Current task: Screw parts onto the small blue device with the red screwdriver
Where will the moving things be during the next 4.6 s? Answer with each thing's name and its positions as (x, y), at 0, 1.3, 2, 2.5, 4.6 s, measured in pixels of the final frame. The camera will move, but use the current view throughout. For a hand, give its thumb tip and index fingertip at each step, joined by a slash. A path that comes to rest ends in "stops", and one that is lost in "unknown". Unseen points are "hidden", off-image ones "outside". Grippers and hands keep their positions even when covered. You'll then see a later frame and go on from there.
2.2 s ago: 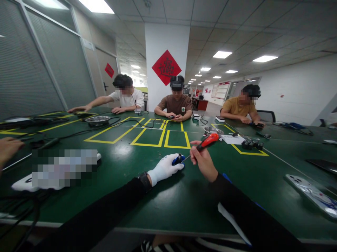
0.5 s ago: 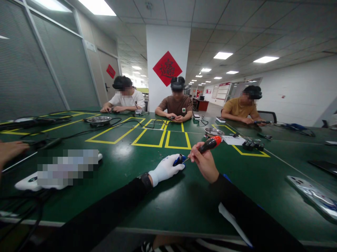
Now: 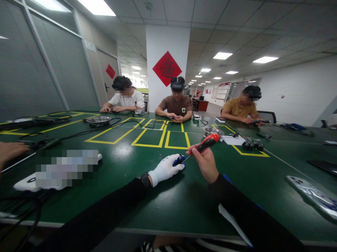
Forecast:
red and black screwdriver: (204, 144) (205, 146) (207, 153) (206, 154) (199, 153)
small dark device with metal tip: (179, 161) (179, 160) (179, 161) (178, 161) (125, 144)
left hand: (184, 165)/(183, 164) (184, 165)/(181, 164) (182, 168)/(183, 149) (184, 169)/(183, 159) (126, 138)/(127, 140)
right hand: (193, 148)/(194, 147) (195, 149)/(192, 150) (212, 150)/(205, 152) (209, 148)/(204, 151) (202, 146)/(198, 152)

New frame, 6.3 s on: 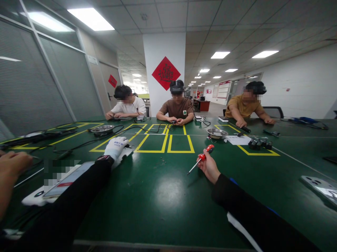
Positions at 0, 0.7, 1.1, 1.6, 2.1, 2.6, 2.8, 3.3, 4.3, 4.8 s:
red and black screwdriver: (202, 157) (202, 157) (206, 157) (199, 155) (196, 156) (210, 158) (216, 157) (214, 155) (191, 159) (189, 161)
small dark device with metal tip: (127, 148) (142, 144) (178, 149) (187, 162) (187, 161) (188, 166) (192, 169) (187, 170) stops
left hand: (125, 145)/(129, 144) (141, 137)/(147, 139) (179, 149)/(180, 151) (195, 168)/(189, 157) (193, 169)/(188, 153) (194, 173)/(193, 164) (197, 181)/(197, 169) (191, 183)/(193, 169) (165, 156)/(167, 154) (166, 158)/(167, 154)
right hand: (204, 150)/(200, 156) (204, 149)/(201, 156) (203, 150)/(204, 158) (192, 158)/(194, 159) (191, 160)/(191, 160) (212, 150)/(207, 156) (221, 150)/(215, 157) (209, 151)/(209, 151) (194, 158)/(196, 155) (194, 158)/(196, 157)

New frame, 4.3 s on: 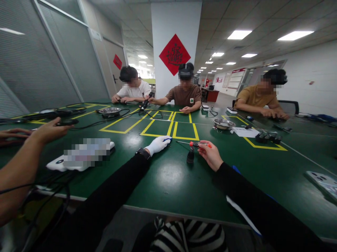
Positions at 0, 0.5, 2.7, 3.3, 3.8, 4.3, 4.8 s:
right hand: (199, 144)/(201, 142) (200, 144)/(202, 143) (207, 142)/(209, 144) (212, 140)/(212, 142) (203, 153)/(202, 150) (196, 147)/(195, 145) (193, 152)/(190, 150)

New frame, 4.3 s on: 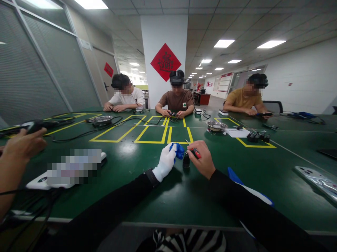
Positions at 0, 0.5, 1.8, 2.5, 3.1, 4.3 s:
red and black screwdriver: (195, 152) (192, 148) (191, 146) (192, 148) (191, 148) (192, 142)
small dark device with metal tip: (186, 161) (186, 161) (184, 156) (184, 156) (184, 156) (186, 154)
left hand: (177, 143)/(180, 151) (182, 152)/(182, 160) (189, 166)/(187, 144) (188, 164)/(189, 149) (188, 164)/(189, 150) (192, 162)/(192, 155)
right hand: (189, 151)/(189, 150) (187, 157)/(184, 155) (191, 157)/(188, 157) (189, 161)/(186, 161) (189, 160)/(187, 161) (195, 142)/(196, 146)

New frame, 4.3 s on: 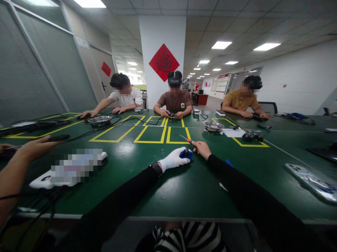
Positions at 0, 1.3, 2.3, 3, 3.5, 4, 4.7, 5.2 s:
red and black screwdriver: (191, 143) (204, 144) (204, 142) (205, 140) (204, 141) (205, 141) (210, 146) (202, 142)
right hand: (193, 143)/(195, 146) (204, 136)/(199, 139) (197, 148)/(194, 145) (198, 147)/(194, 144) (198, 148)/(194, 144) (197, 147)/(194, 144) (194, 147)/(199, 148) (193, 147)/(194, 144)

